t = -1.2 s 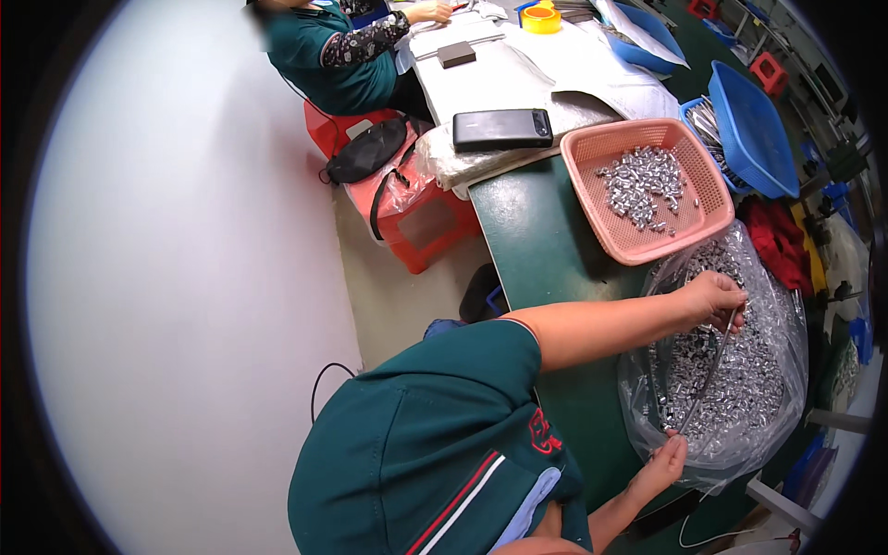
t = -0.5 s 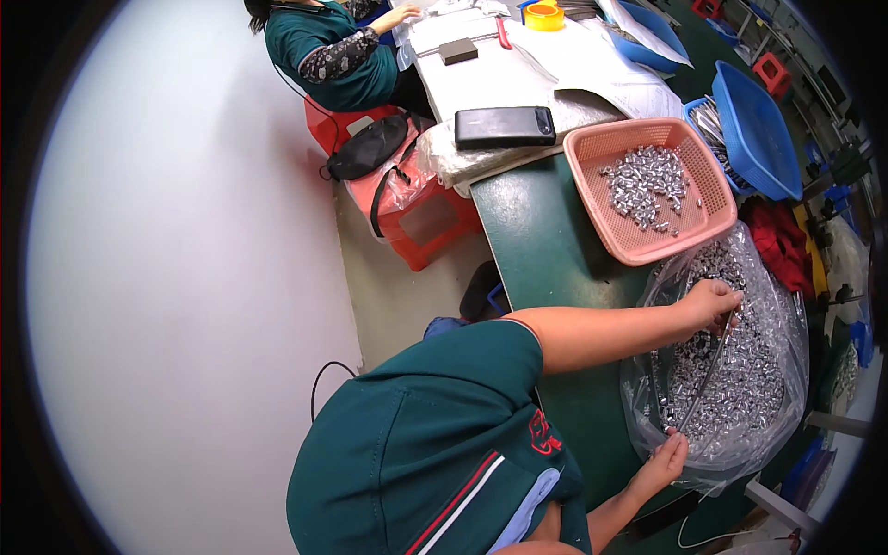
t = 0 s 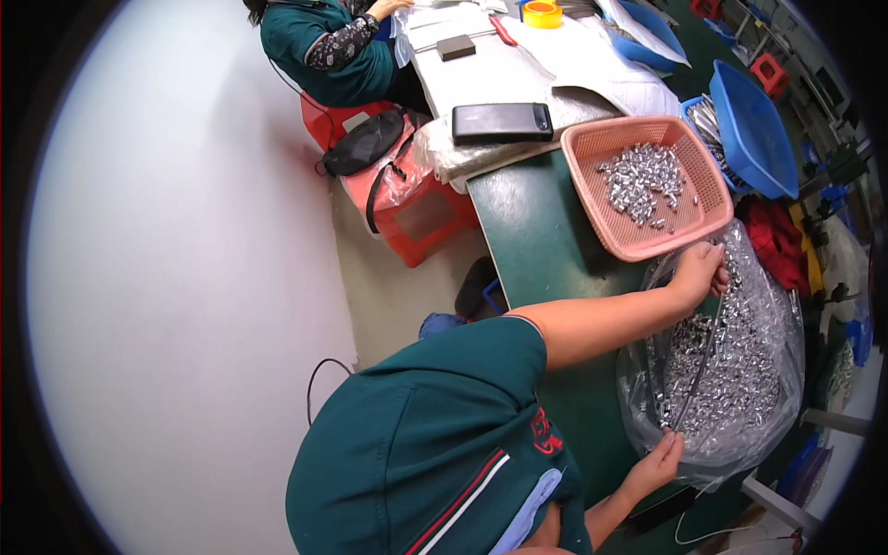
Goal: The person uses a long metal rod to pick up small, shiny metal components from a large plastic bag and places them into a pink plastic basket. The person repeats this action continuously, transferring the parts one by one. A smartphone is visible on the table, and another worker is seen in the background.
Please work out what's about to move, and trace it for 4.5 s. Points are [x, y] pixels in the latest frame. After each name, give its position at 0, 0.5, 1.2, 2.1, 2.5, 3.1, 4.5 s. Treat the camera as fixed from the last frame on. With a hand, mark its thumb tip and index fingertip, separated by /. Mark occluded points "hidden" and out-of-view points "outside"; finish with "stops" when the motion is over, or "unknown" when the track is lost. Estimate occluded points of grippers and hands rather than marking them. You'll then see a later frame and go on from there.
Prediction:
left hand: [721, 252]/[723, 269] [734, 296]/[738, 303] [735, 290]/[739, 293] [730, 285]/[732, 298] [732, 289]/[732, 302] [731, 291]/[727, 305] [726, 255]/[737, 278]
right hand: [671, 437]/[672, 430] [675, 437]/[671, 430] [671, 436]/[669, 429] [662, 433]/[661, 426] [662, 432]/[653, 429] [669, 436]/[671, 435] [667, 435]/[660, 432]

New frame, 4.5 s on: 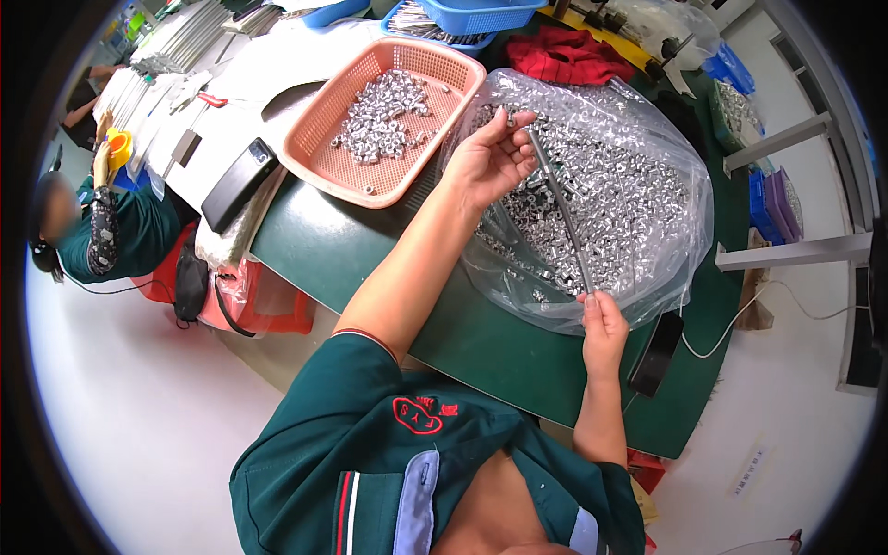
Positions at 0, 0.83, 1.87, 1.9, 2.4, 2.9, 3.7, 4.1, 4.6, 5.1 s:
long thin metal rod: [565, 210] [582, 203] [593, 207] [588, 206] [581, 194] [583, 199] [573, 201] [562, 200] [554, 192] [552, 210]
left hand: [498, 110]/[529, 118] [490, 184]/[507, 170] [440, 256]/[438, 242] [434, 258]/[433, 245] [439, 258]/[437, 244] [435, 260]/[433, 241] [438, 258]/[434, 252] [440, 249]/[436, 243] [440, 242]/[438, 233] [466, 236]/[465, 226]
right hand: [589, 299]/[582, 300] [597, 289]/[584, 292] [599, 286]/[591, 283] [600, 286]/[593, 282] [602, 282]/[592, 289] [601, 285]/[591, 292] [596, 287]/[587, 290] [593, 280]/[583, 283] [588, 275]/[579, 278] [583, 287]/[576, 283]

